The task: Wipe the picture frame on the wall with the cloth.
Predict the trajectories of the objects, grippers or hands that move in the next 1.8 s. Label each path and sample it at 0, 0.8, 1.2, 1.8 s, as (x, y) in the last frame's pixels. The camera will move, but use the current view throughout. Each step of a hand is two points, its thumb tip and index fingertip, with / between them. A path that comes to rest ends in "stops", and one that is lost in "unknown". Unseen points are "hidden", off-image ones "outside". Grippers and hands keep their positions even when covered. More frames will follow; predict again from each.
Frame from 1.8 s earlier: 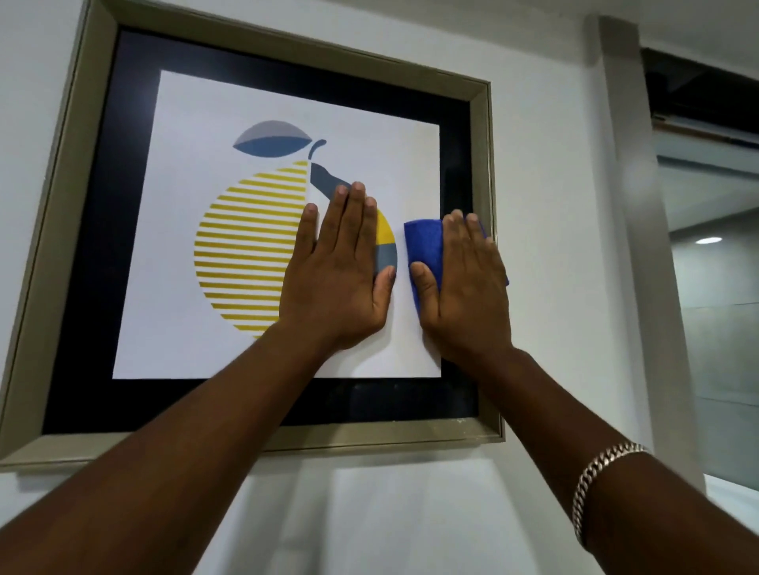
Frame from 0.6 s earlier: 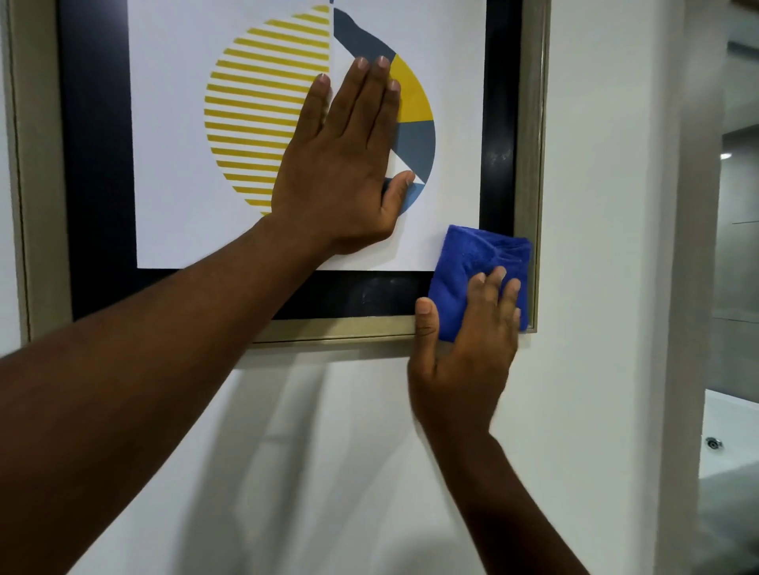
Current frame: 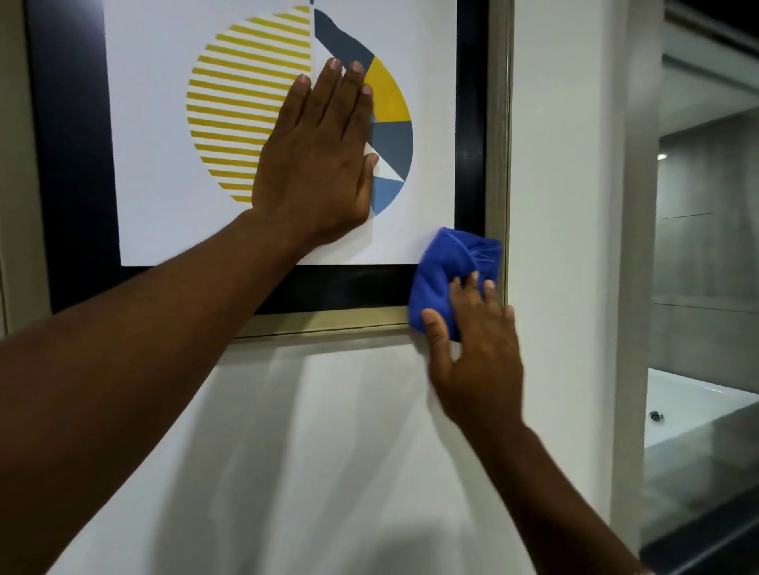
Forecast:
folded blue cloth: (454, 280) (459, 282) (377, 287) (501, 394)
left hand: (371, 151)/(362, 74) (380, 160)/(363, 77) (369, 160)/(356, 163) (491, 393)/(475, 362)
right hand: (429, 314)/(453, 280) (446, 325)/(470, 285) (343, 341)/(377, 285) (516, 422)/(532, 375)

